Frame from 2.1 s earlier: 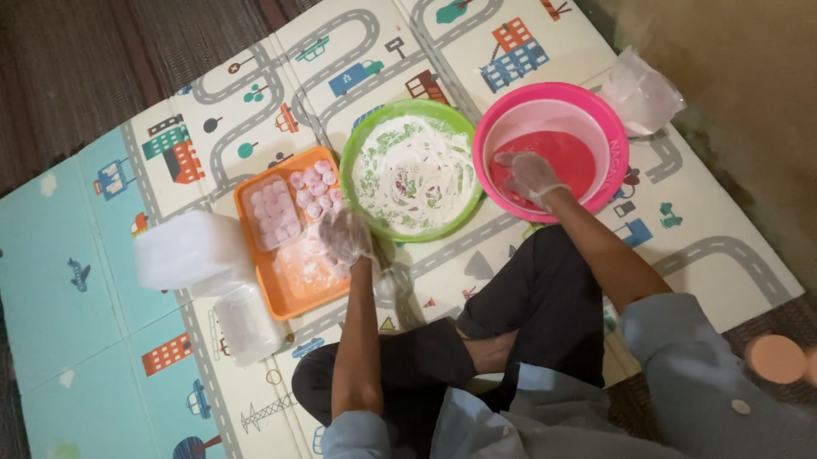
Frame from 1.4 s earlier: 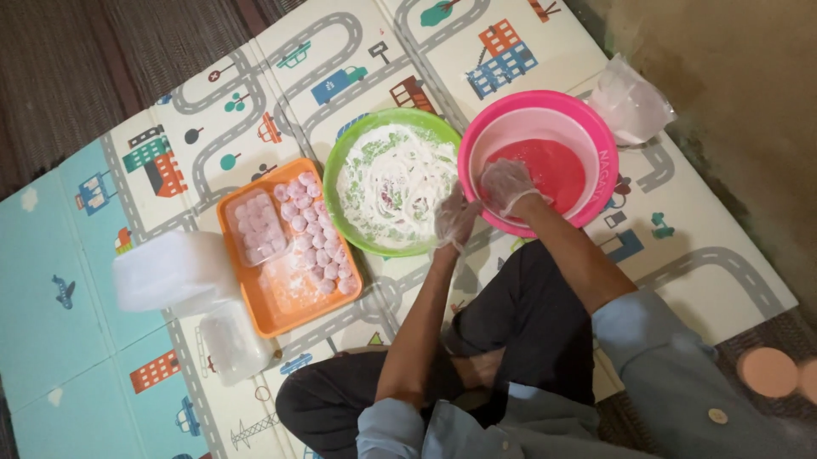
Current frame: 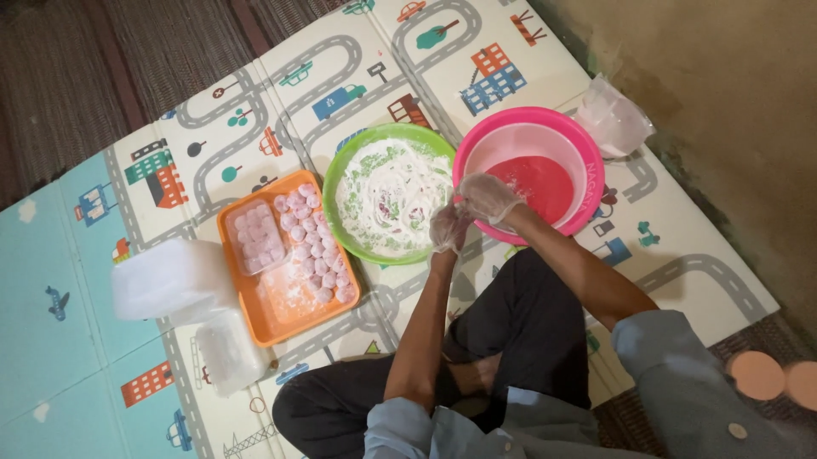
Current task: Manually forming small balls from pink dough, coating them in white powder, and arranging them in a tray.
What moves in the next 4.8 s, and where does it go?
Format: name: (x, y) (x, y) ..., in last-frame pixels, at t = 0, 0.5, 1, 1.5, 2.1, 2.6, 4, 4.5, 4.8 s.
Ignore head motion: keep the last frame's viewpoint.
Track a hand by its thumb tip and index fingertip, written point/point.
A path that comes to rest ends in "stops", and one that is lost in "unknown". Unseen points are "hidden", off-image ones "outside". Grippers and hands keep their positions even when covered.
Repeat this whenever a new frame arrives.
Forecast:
pink dough ball: (460, 201) (451, 208) (459, 200) (460, 200) (463, 201) (464, 200) hidden (399, 216) (395, 226)
left hand: (473, 208)/(459, 195) (466, 203)/(457, 203) (465, 201)/(460, 201) (462, 203)/(459, 203) (466, 203)/(460, 201) (467, 202)/(462, 199) (441, 204)/(447, 198) (399, 217)/(395, 205) (395, 227)/(394, 209)
right hand: (463, 207)/(472, 202) (460, 215)/(460, 205) (454, 185)/(457, 184) (463, 208)/(469, 196) (469, 208)/(479, 197) (486, 193)/(490, 197) (452, 207)/(459, 208) (408, 215)/(401, 211) (395, 234)/(383, 223)

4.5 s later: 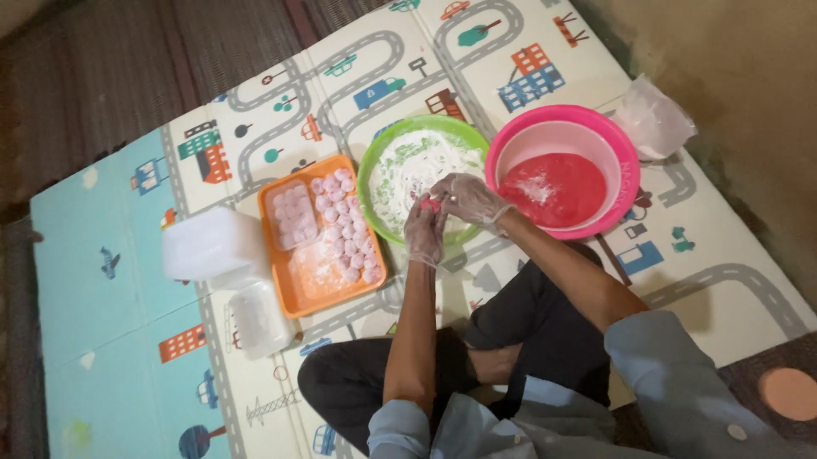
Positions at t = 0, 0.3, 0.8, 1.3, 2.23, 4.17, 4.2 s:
pink dough ball: (430, 204) (426, 212) (435, 217) (414, 230) hidden hidden hidden
left hand: (431, 205)/(427, 194) (427, 212)/(427, 195) (427, 218)/(435, 207) (418, 227)/(411, 215) (376, 224)/(391, 209) (366, 228)/(421, 193) (366, 234)/(417, 200)
right hand: (440, 202)/(433, 198) (426, 220)/(415, 208) (430, 222)/(428, 219) (417, 231)/(410, 224) (403, 256)/(405, 256) (381, 227)/(391, 168) (388, 219)/(399, 166)

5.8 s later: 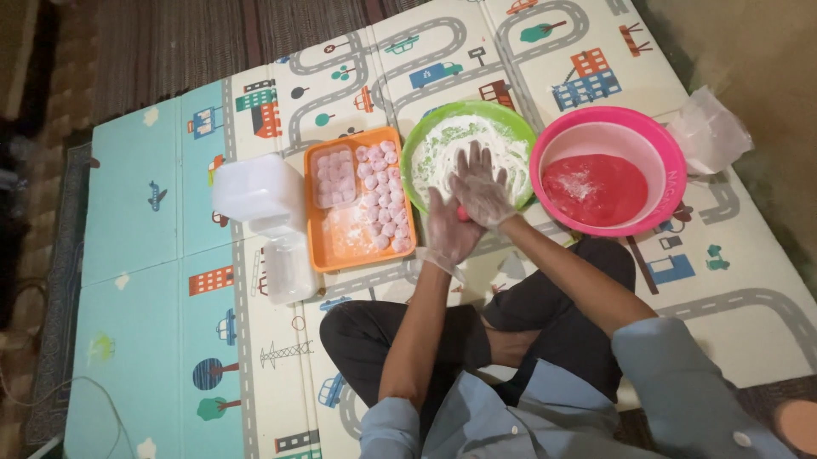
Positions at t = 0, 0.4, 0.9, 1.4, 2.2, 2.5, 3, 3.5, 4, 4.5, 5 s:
pink dough ball: (462, 214) (465, 212) (468, 210) (472, 208) (473, 195) (472, 200) (473, 206) (473, 197) (467, 194) (477, 191) (487, 187)
left hand: (422, 182)/(470, 167) (410, 204)/(442, 173) (440, 202)/(427, 165) (440, 192)/(471, 185) (464, 196)/(469, 189) (467, 198)/(469, 192) (459, 204)/(460, 202) (444, 207)/(444, 207) stops
right hand: (448, 181)/(456, 151) (443, 186)/(449, 151) (469, 176)/(440, 157) (456, 156)/(468, 131) (470, 208)/(463, 192) (473, 213)/(463, 197) (469, 214)/(465, 197) (474, 198)/(476, 191) (471, 200)/(469, 191) (482, 189)/(479, 164) (486, 182)/(490, 184)

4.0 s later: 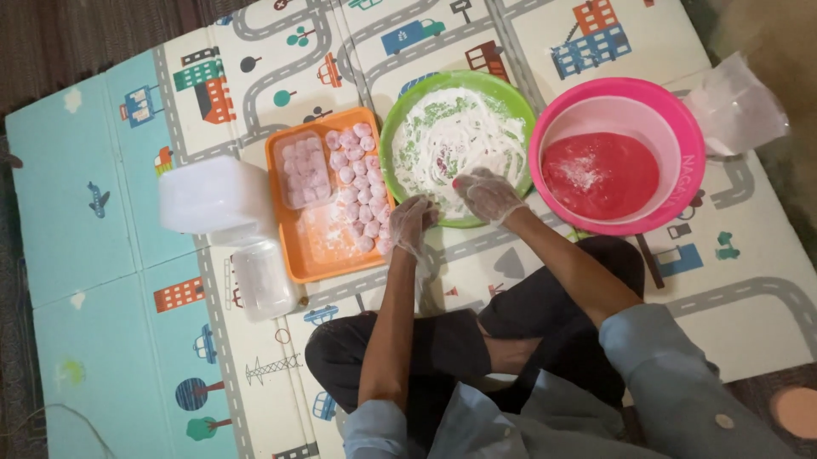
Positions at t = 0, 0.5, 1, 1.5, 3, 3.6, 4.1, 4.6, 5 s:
pink dough ball: (457, 185) (468, 180) (480, 176) (469, 176) (462, 185) (456, 189) (375, 239) (378, 244) hidden
left hand: (425, 197)/(422, 195) (426, 201)/(427, 199) (427, 200)/(428, 199) (427, 200)/(428, 199) (363, 228)/(359, 232) (367, 236)/(369, 236) (374, 244)/(370, 236) (378, 244)/(374, 238) (370, 251)/(366, 245)
right hand: (462, 192)/(459, 181) (474, 179)/(469, 149) (478, 171)/(482, 171) (471, 181)/(482, 185) (459, 198)/(458, 187) (452, 194)/(453, 190) (376, 247)/(371, 241) (388, 255)/(390, 250) (388, 243)/(384, 239)

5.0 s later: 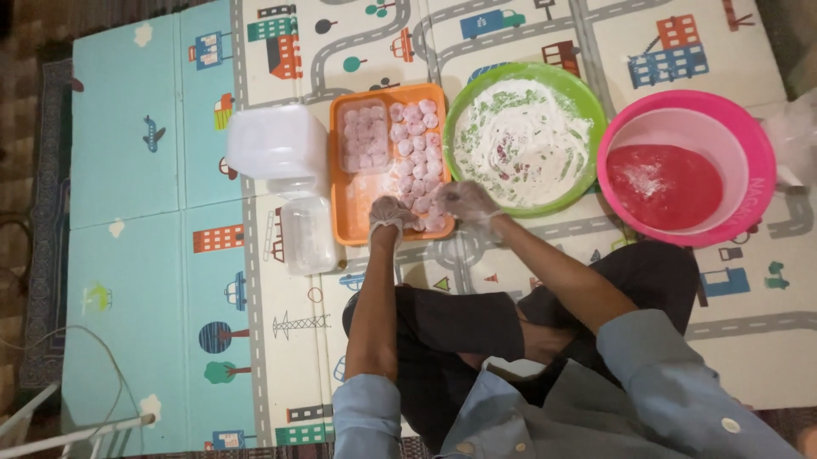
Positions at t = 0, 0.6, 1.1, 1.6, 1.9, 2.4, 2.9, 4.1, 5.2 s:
clear plastic container: (310, 236) (310, 236) (310, 236) (310, 236) (310, 236) (310, 236) (310, 235) (371, 164) (396, 194)
left hand: (413, 219)/(408, 214) (428, 207)/(418, 201) (296, 183)/(303, 189) (286, 263)/(287, 262) (291, 263)/(293, 266) (278, 273)/(285, 272) (312, 228)/(315, 222) (353, 180)/(340, 168) (368, 181)/(358, 167)
right hand: (437, 210)/(434, 207) (545, 152)/(541, 150) (531, 174)/(526, 167) (497, 184)/(496, 181) (476, 188)/(474, 186) (413, 208)/(408, 204) (382, 198)/(383, 184) (408, 219)/(413, 224) (391, 160)/(392, 152)

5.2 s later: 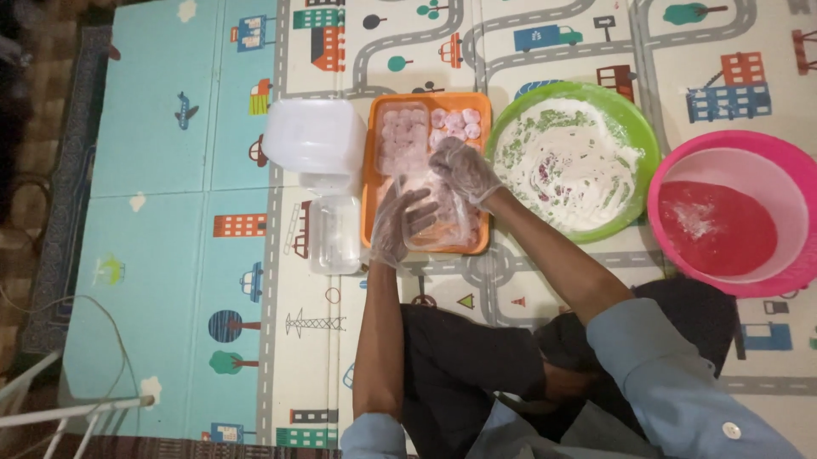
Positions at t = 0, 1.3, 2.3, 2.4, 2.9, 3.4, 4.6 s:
clear plastic container: (435, 208) (420, 205) (416, 204) (416, 204) (416, 202) (420, 207) (412, 199)
powder-coated pink ball: (437, 166) (423, 170) (418, 171) (419, 171) (420, 171) (421, 173) (413, 169)
powder-coated pink ball: hidden hidden hidden hidden hidden (458, 180) (421, 188)
left hand: (414, 193)/(402, 176) (391, 187)/(387, 177) (386, 188)/(382, 178) (386, 187)/(381, 178) (387, 189)/(383, 178) (389, 188)/(384, 179) (382, 187)/(377, 177)
right hand: (433, 171)/(435, 162) (448, 238)/(455, 231) (458, 191)/(466, 201) (454, 214)/(456, 218) (441, 223)/(444, 219) (451, 187)/(458, 178) (464, 209)/(473, 215)

